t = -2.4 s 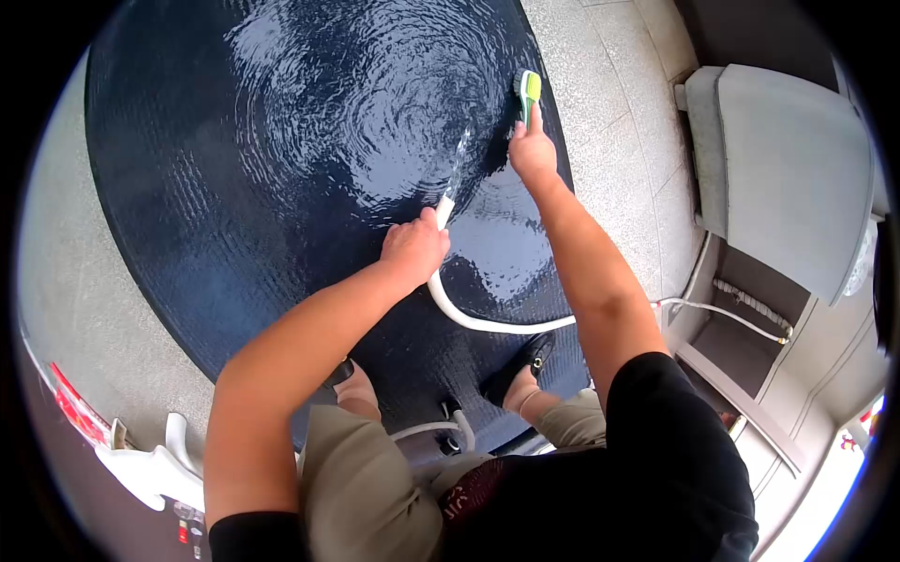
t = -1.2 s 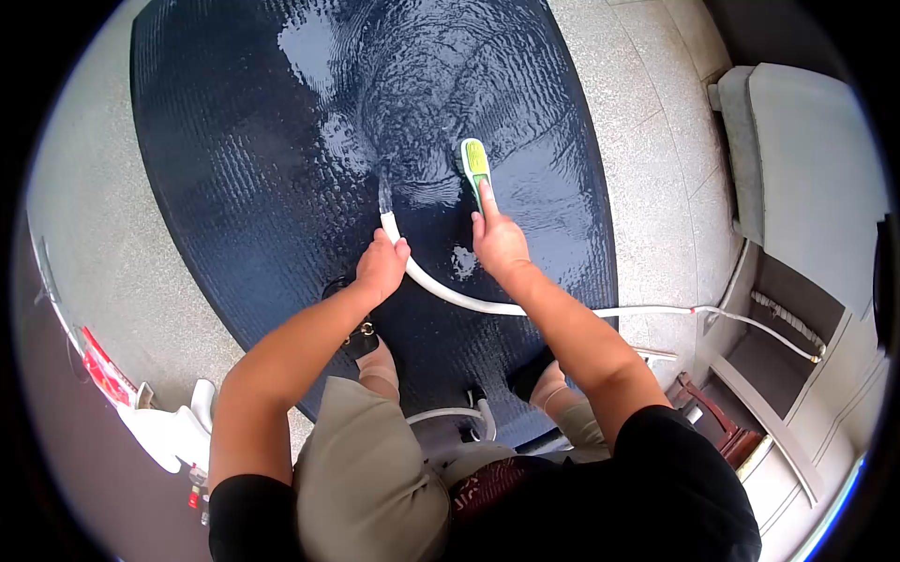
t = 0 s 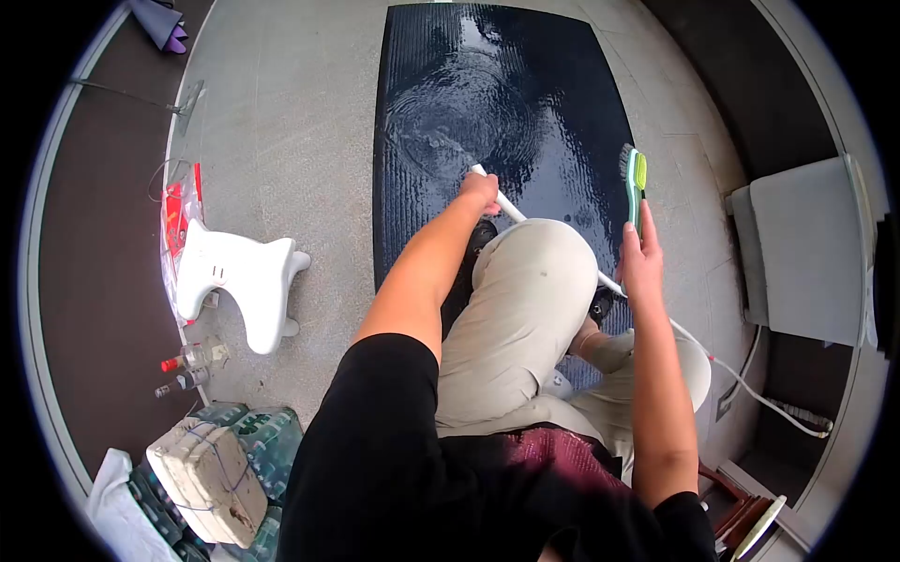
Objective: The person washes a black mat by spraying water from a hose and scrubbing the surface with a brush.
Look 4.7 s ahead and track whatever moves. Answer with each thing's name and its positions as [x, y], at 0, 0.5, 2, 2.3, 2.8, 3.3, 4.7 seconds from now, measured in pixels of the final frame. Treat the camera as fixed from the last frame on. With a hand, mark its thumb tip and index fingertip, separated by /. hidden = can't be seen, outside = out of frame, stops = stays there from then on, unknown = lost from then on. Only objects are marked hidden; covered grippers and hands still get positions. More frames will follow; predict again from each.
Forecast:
green scrub brush: [634, 188] [556, 184] [389, 124] [394, 110] [431, 144] [469, 167] [496, 147]
white water hose: [515, 214] [519, 256] [501, 223] [504, 226] [517, 239] [518, 247] [525, 225]
left hand: [492, 174]/[488, 187] [474, 209]/[475, 223] [459, 201]/[457, 204] [462, 203]/[458, 208] [478, 217]/[478, 223] [479, 226]/[481, 231] [499, 193]/[500, 202]
right hand: [628, 226]/[643, 202] [556, 210]/[571, 190] [401, 135]/[395, 127] [406, 119]/[403, 112] [449, 158]/[442, 144] [487, 187]/[482, 169] [496, 168]/[500, 155]

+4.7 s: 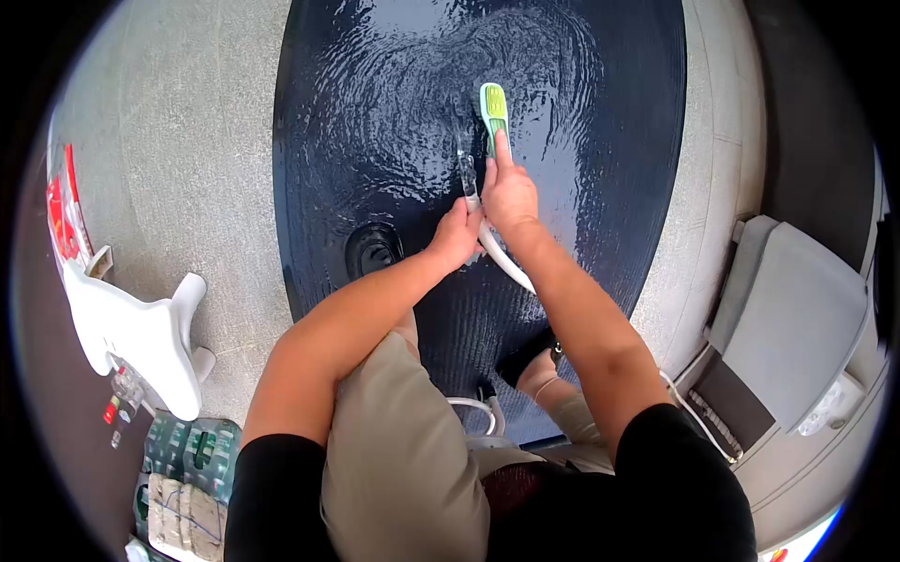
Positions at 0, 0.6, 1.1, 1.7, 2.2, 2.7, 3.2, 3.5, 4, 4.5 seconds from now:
green scrub brush: [496, 122] [464, 102] [482, 86] [417, 103] [395, 101] [360, 95] [319, 100] [332, 48] outside outside
white water hose: [512, 270] [499, 251] [510, 260] [498, 254] [493, 264] [491, 261] [508, 269] [498, 264] [496, 261] [491, 258]
left hand: [483, 206]/[481, 212] [466, 193]/[464, 197] [466, 192]/[468, 196] [445, 198]/[441, 205] [433, 213]/[430, 218] [423, 209]/[423, 210] [422, 206]/[421, 208] [422, 211]/[424, 211] [421, 211]/[424, 209] [416, 207]/[419, 204]
right hand: [489, 164]/[500, 135] [467, 152]/[472, 115] [482, 111]/[494, 76] [430, 139]/[426, 100] [413, 153]/[401, 114] [380, 141]/[370, 104] [345, 142]/[330, 110] [330, 3]/outside [353, 1]/outside [341, 1]/outside

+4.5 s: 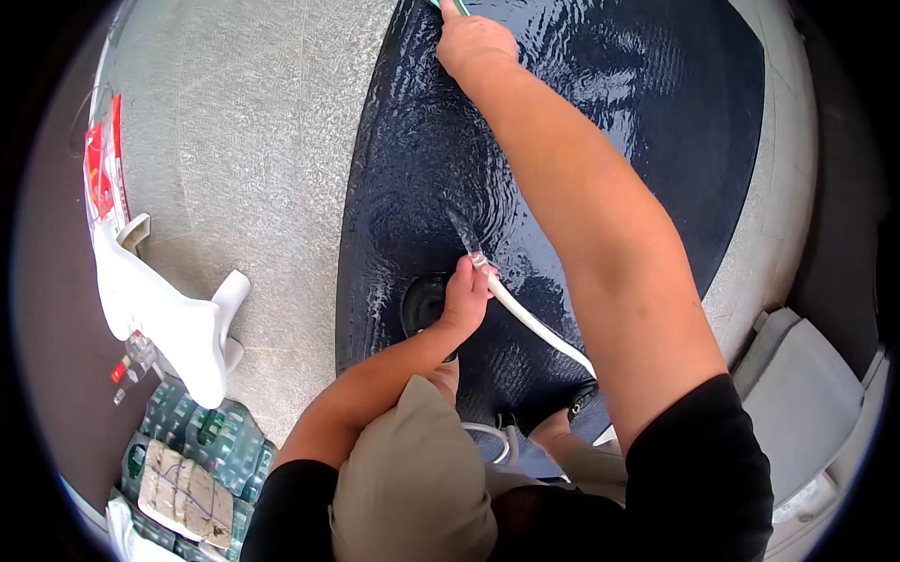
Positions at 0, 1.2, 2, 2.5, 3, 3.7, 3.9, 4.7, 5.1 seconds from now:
green scrub brush: [450, 6] [537, 146] [560, 302] [597, 240] [601, 229] [635, 191] [614, 261] [640, 187] [592, 223]
white water hose: [543, 332] [542, 338] [594, 385] [551, 366] [567, 356] [590, 348] [580, 331] [594, 352] [561, 329]
left hand: [484, 267]/[486, 263] [495, 272]/[490, 265] [524, 290]/[524, 284] [543, 320]/[536, 315] [554, 298]/[551, 300] [594, 277]/[588, 280] [585, 274]/[577, 278] [579, 274]/[570, 277] [547, 278]/[542, 276]
right hand: [453, 33]/[451, 21] [529, 197]/[538, 158] [550, 341]/[563, 313] [581, 274]/[595, 248] [589, 270]/[597, 241] [622, 225]/[633, 200] [598, 300]/[614, 274] [628, 223]/[640, 197] [585, 258]/[599, 228]

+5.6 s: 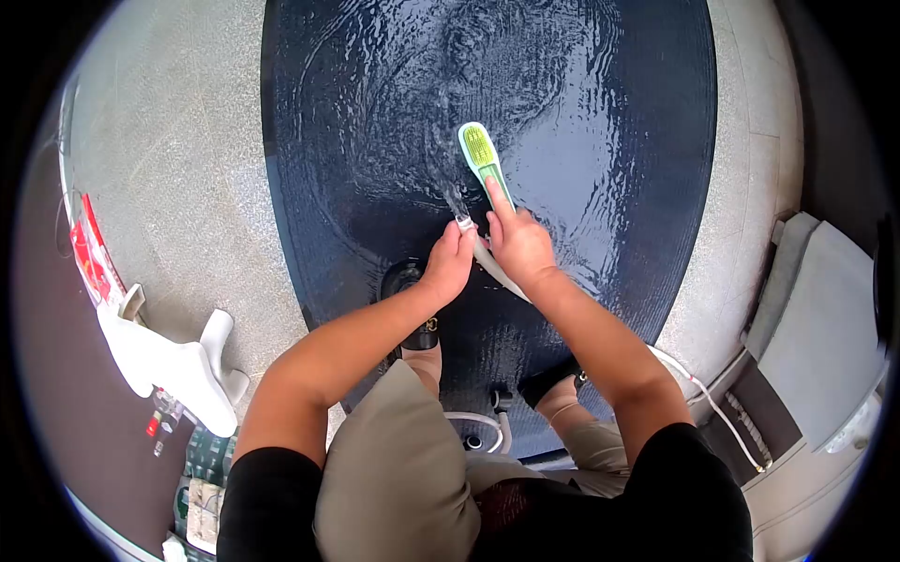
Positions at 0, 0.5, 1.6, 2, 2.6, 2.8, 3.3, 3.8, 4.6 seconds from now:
green scrub brush: [485, 163] [425, 102] [395, 129] [378, 22] [338, 42] [383, 111] [549, 194] [566, 233] [578, 286]
white water hose: [502, 278] [509, 280] [512, 288] [504, 279] [502, 288] [502, 291] [545, 319] stops
left hand: [470, 230]/[471, 230] [472, 228]/[470, 232] [474, 228]/[471, 227] [467, 233]/[466, 239] [465, 245]/[463, 238] [464, 238]/[465, 236] [520, 246]/[512, 246] [518, 227]/[506, 231] [524, 223]/[504, 219]
right hand: [492, 220]/[490, 180] [433, 156]/[430, 114] [415, 182]/[400, 143] [375, 51]/[379, 26] [342, 86]/[339, 59] [409, 151]/[396, 114] [546, 241]/[555, 208] [557, 278]/[570, 248] [567, 324]/[586, 298]

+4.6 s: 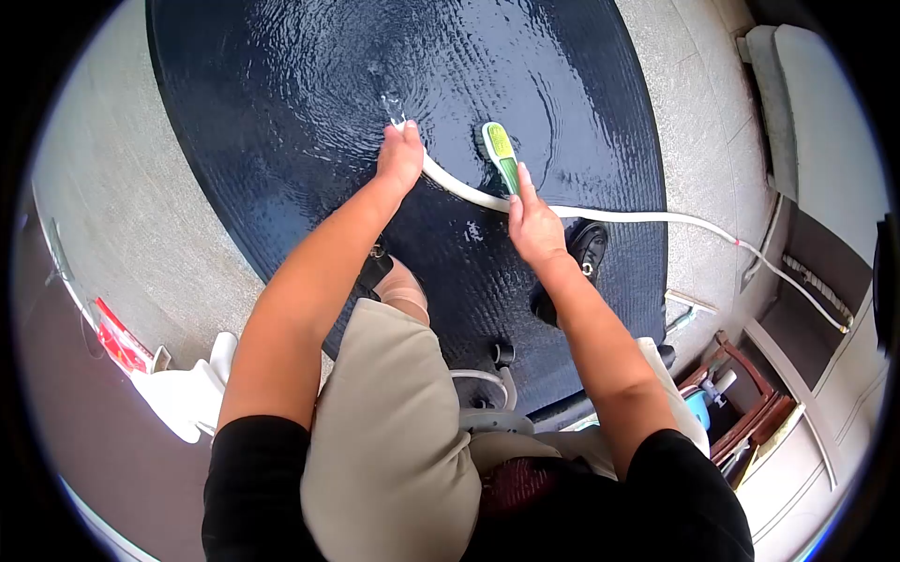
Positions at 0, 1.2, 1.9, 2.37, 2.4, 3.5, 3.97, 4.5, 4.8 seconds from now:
green scrub brush: [503, 157] outside [474, 51] outside [477, 5] outside outside outside [605, 57]
white water hose: [495, 204] [520, 169] [515, 163] [536, 171] [537, 170] [565, 186] [571, 191] [575, 185] [578, 186]
left hand: [414, 124]/[403, 135] [466, 92]/[442, 99] [463, 89]/[441, 98] [482, 83]/[459, 87] [482, 83]/[458, 87] [523, 88]/[498, 86] stops
right hand: [513, 202]/[521, 166] [445, 27]/[442, 5] [492, 96]/[486, 66] [478, 23]/[477, 2] [487, 40]/[486, 17] [530, 27]/[533, 8] [543, 4]/outside [579, 20]/[584, 7] [611, 91]/[614, 67]

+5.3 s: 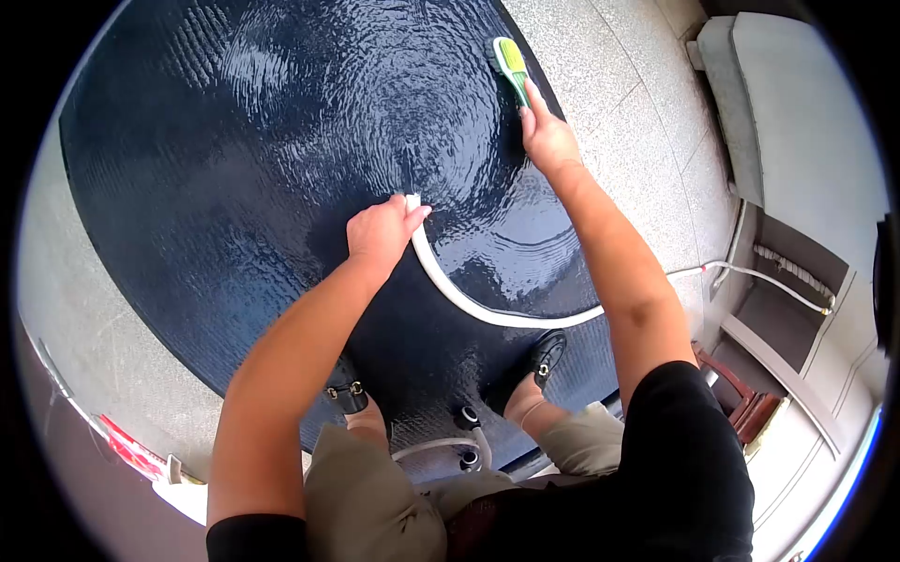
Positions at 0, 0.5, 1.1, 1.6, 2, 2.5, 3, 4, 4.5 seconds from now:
green scrub brush: [515, 72] [504, 22] [509, 58] [518, 184] [390, 138] [281, 142] [276, 156] [372, 234] [368, 241]
white water hose: [499, 318] [512, 316] [510, 317] [504, 318] [444, 303] [395, 295] [387, 297] [463, 310] [464, 309]
left hand: [424, 209]/[401, 218] [456, 193]/[428, 191] [456, 193]/[428, 193] [434, 205]/[412, 203] [348, 244]/[338, 262] [322, 243]/[315, 265] [322, 247]/[311, 270] [310, 206]/[301, 202] [294, 170]/[296, 160]
right hand: [523, 111]/[529, 81] [505, 34]/[510, 36] [519, 97]/[521, 70] [522, 233]/[529, 199] [399, 178]/[397, 140] [301, 192]/[295, 152] [295, 192]/[290, 153] [387, 285]/[385, 248] [384, 285]/[378, 256]

